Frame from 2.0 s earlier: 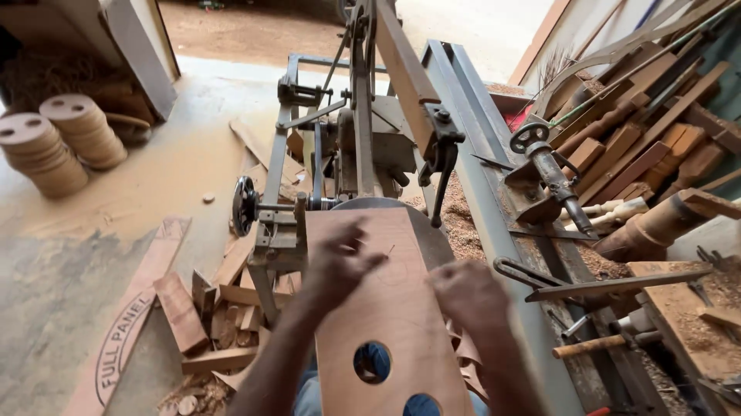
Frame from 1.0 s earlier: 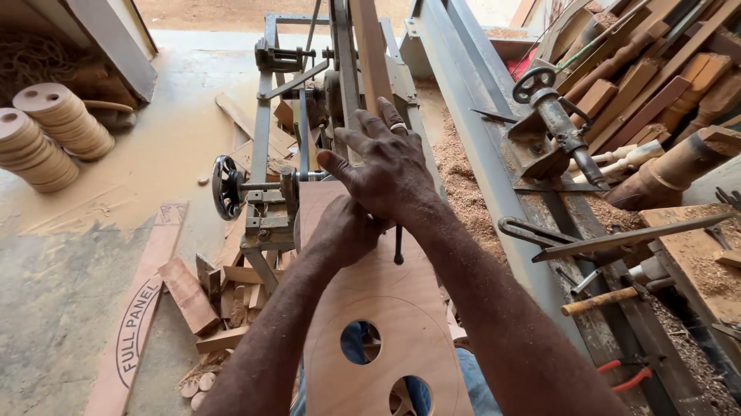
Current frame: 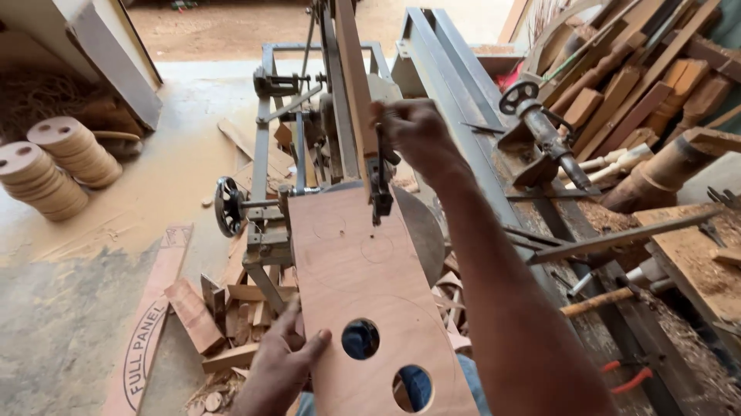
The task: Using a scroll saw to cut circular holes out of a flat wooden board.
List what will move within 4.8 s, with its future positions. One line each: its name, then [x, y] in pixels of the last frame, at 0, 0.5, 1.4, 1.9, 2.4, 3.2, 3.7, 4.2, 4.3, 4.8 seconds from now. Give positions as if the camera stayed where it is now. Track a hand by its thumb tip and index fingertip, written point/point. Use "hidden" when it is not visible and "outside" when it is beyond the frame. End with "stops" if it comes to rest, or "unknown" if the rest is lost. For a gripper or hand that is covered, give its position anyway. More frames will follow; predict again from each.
flat wooden board with circular holes: [365, 303] [303, 239] [303, 224] [300, 238] [293, 256] [290, 276] [306, 280] [306, 284] [306, 286] [319, 288]
wooden scroll saw arm with clamp lever: [358, 92] [335, 105] stops
left hand: [324, 328]/[282, 298] [317, 237]/[282, 213] [323, 237]/[303, 212] [323, 299]/[299, 222] [336, 307]/[290, 235] [360, 301]/[291, 255] [294, 245]/[250, 233] [284, 242]/[288, 271] [285, 247]/[290, 278] [285, 261]/[297, 289]
right hand: [380, 105]/[379, 130] [403, 223]/[407, 203] [399, 226]/[410, 208] [401, 215]/[409, 200] [403, 208]/[412, 200] [387, 193]/[397, 200] [383, 191]/[392, 195] [376, 185]/[386, 190] [375, 175]/[380, 185] [358, 166]/[364, 171]

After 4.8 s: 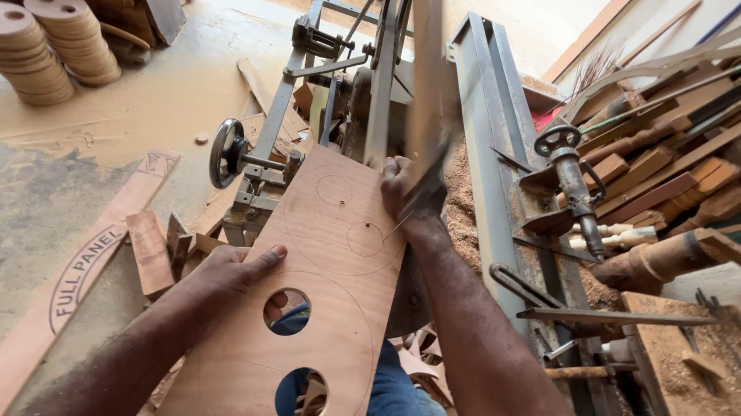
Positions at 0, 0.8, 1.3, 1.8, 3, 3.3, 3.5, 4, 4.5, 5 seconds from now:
flat wooden board with circular holes: [310, 283] [328, 287] [331, 278] [337, 287] [365, 303] [367, 297] [370, 295] [379, 281] [387, 276] [386, 262]
left hand: [284, 245]/[288, 280] [281, 273]/[286, 305] [357, 179]/[358, 141] [376, 194]/[373, 166] [347, 206]/[322, 196] [344, 195]/[313, 187] [337, 196]/[313, 200] [321, 200]/[305, 210] [306, 209]/[283, 215] [304, 213]/[284, 227]
right hand: [391, 159]/[394, 166] [376, 143]/[374, 154] [375, 158]/[385, 159] [415, 298]/[445, 286] [456, 264]/[458, 281] [460, 249]/[462, 266] [459, 238]/[456, 264] [451, 213]/[451, 231] [437, 206]/[457, 205] [410, 190]/[420, 186]

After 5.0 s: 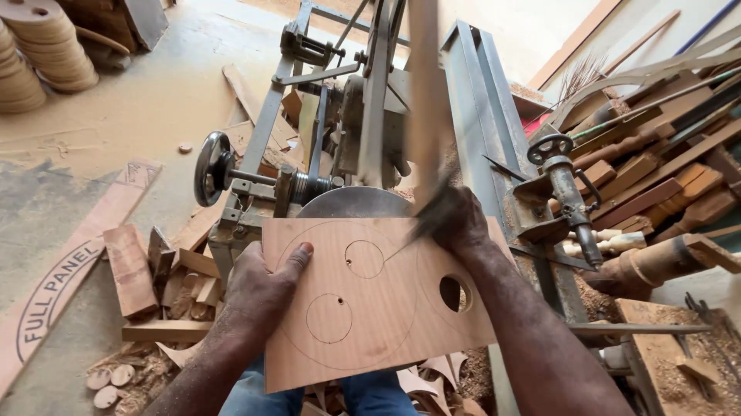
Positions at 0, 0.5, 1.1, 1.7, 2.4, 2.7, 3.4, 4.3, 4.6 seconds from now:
flat wooden board with circular holes: [394, 291] [389, 299] [396, 293] [395, 285] [399, 266] [392, 254] [379, 239] [360, 242] [355, 239]
left hand: [309, 245]/[287, 259] [304, 271]/[273, 278] [335, 255]/[337, 236] [332, 259]/[327, 235] [340, 274]/[324, 244] [341, 275]/[338, 237] [347, 287]/[331, 255] [356, 226]/[364, 206] [366, 232]/[373, 217]
right hand: [414, 212]/[424, 208] [429, 227]/[439, 217] [420, 272]/[436, 249] [415, 250]/[421, 240] [409, 233]/[418, 204] [400, 219]/[401, 196] [384, 210]/[380, 186] [434, 281]/[454, 260] [434, 271]/[455, 256]

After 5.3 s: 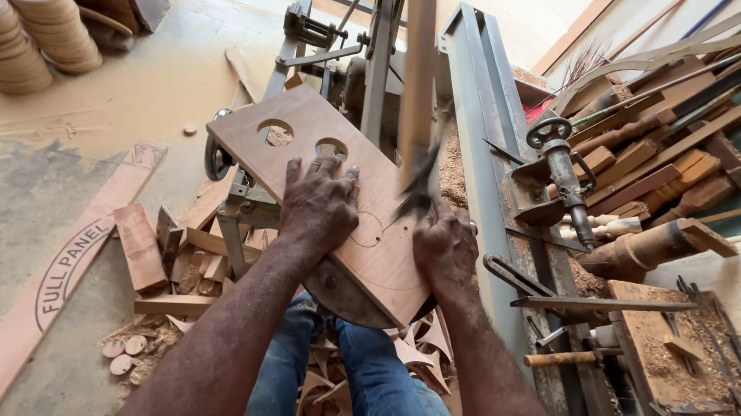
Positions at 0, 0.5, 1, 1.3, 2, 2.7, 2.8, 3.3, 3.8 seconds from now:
flat wooden board with circular holes: [338, 196] [319, 198] [310, 197] [305, 197] [298, 204] [322, 214] [323, 215] [371, 202] [346, 246]
small round wooden cutout: hidden hidden hidden hidden hidden [382, 227] [382, 227] [412, 263] [441, 297]
left hand: [356, 188]/[353, 172] [343, 190]/[334, 173] [336, 193]/[321, 168] [335, 193]/[321, 169] [333, 209]/[311, 180] [303, 306]/[321, 203] [295, 286]/[326, 200] [326, 266]/[345, 198] [394, 343]/[363, 244]
right hand: [430, 208]/[436, 197] [413, 198]/[417, 200] [411, 185]/[412, 191] [408, 183]/[411, 182] [390, 161]/[393, 157] [446, 179]/[448, 171] [475, 205]/[474, 202] [353, 270]/[358, 247] [441, 322]/[446, 305]

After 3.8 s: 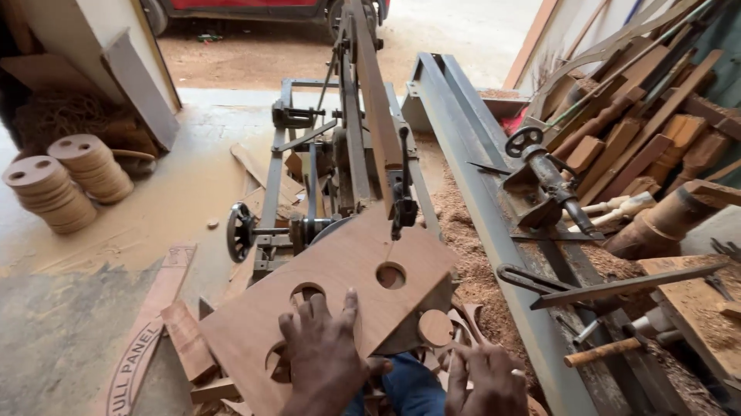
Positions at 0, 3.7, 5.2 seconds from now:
flat wooden board with circular holes: [333, 303] [430, 330] [418, 356]
left hand: [395, 381]/[350, 297] [366, 292]/[370, 281] [408, 284]/[406, 265]
right hand: [439, 351]/[440, 334] [509, 387]/[492, 359] [517, 360]/[513, 338]

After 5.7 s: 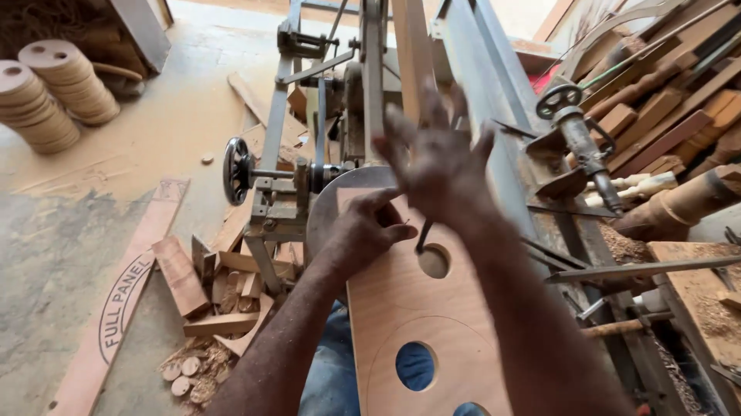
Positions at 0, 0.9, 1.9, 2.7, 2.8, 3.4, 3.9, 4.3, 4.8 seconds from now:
flat wooden board with circular holes: [419, 314] [398, 319] [418, 306] [443, 271] [444, 263] [454, 255] [441, 238] [438, 222] [430, 208]
wooden scroll saw arm with clamp lever: [415, 64] [396, 92] [407, 83] stops
left hand: [414, 232]/[404, 205] [368, 224]/[380, 194] [391, 191]/[381, 179] [366, 190]/[360, 176] [362, 189]/[356, 173] [360, 201]/[357, 180] [348, 207]/[343, 185] [347, 211]/[338, 189] [341, 210]/[328, 191]
right hand: [378, 132]/[395, 108] [440, 234]/[446, 218] [453, 232]/[464, 237] [437, 193]/[441, 200] [437, 188]/[440, 202] [434, 233]/[452, 211] [426, 221]/[436, 202] [424, 212]/[434, 191] [436, 192]/[460, 181]

